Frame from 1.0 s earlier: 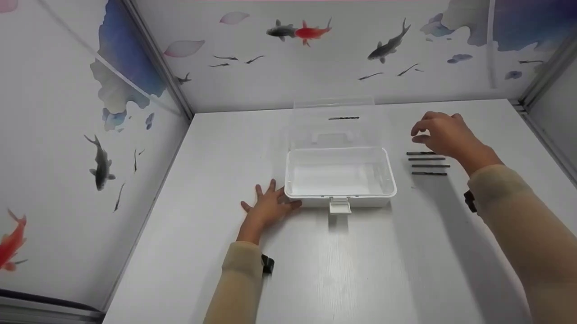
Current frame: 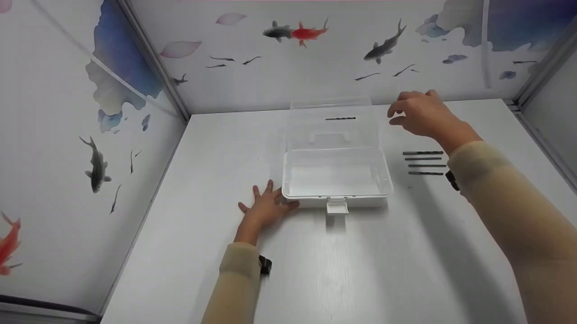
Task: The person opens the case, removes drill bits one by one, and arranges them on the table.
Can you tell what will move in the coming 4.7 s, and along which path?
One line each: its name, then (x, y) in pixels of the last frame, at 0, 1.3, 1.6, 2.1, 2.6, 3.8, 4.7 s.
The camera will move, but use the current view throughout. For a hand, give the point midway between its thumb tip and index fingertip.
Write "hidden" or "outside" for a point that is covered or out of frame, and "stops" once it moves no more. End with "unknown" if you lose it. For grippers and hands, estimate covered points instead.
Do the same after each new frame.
dark metal drill bit: (341, 119) (341, 119) (341, 119) (341, 122) (341, 120) (355, 110) hidden
right hand: (393, 124) (347, 121) (343, 123) (345, 125) (346, 123) (361, 112) unknown

